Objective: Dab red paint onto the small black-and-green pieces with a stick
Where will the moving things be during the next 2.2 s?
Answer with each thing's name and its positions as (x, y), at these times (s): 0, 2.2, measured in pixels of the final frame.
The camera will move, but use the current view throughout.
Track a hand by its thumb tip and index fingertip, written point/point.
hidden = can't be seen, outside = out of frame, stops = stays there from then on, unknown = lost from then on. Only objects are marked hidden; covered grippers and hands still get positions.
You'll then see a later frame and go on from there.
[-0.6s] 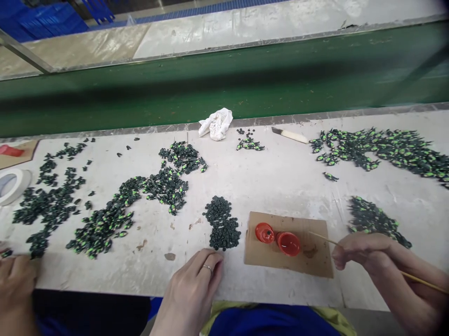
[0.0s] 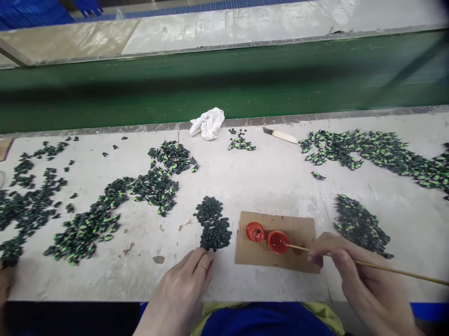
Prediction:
thin wooden stick: (368, 264) (393, 322)
right hand: (329, 245)/(316, 263) (346, 309)/(319, 314)

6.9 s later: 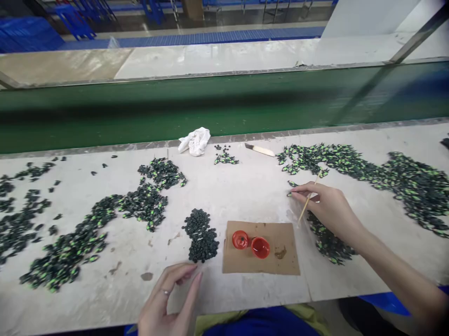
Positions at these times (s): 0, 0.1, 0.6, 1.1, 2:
thin wooden stick: (304, 207) (306, 199) (331, 218) (316, 218) (324, 259)
right hand: (290, 190)/(292, 194) (293, 186)/(297, 188) (313, 207)/(309, 207) (333, 221)/(314, 214) (295, 254)/(300, 263)

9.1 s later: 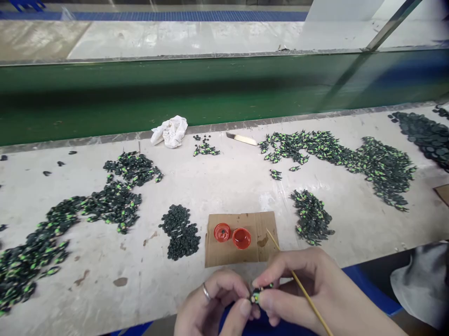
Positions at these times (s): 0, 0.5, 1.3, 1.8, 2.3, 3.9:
thin wooden stick: (300, 285) (299, 281) (300, 192) (319, 230) (306, 239) (282, 234)
small black-and-green piece: (256, 296) (252, 288) (274, 182) (268, 182) stops
tiny black round part: hidden hidden hidden (182, 270) hidden (195, 285)
right hand: (251, 304)/(255, 300) (245, 298)/(255, 291) (285, 187)/(281, 187) (303, 208)/(273, 206) (276, 228)/(275, 242) (259, 231)/(251, 248)

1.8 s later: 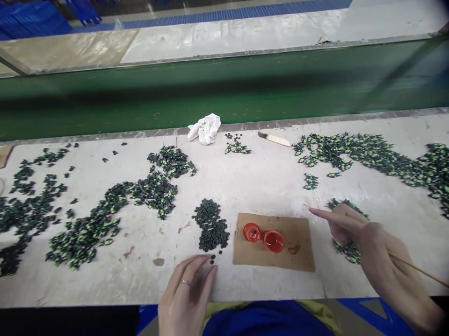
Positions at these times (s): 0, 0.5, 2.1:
thin wooden stick: (379, 248) (361, 256) (326, 245)
tiny black round part: (212, 262) hidden (228, 280)
left hand: (208, 268)/(209, 260) (205, 270)/(211, 262) (217, 279)/(224, 286)
right hand: (358, 220)/(314, 213) (322, 238)/(317, 252) (297, 238)/(287, 254)

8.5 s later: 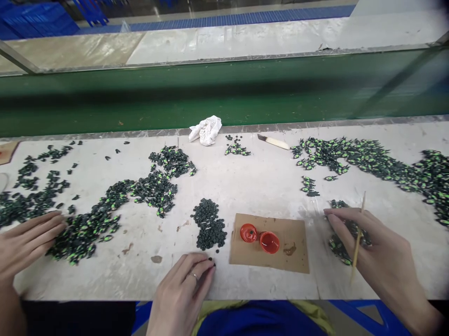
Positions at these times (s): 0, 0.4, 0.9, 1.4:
thin wooden stick: (358, 240) (370, 268) (374, 286) (318, 255)
left hand: (209, 271)/(214, 267) (207, 270)/(212, 267) (202, 265)/(211, 268) (196, 271)/(212, 263)
right hand: (332, 220)/(329, 218) (336, 228)/(315, 224) (314, 246)/(308, 249) (291, 245)/(280, 258)

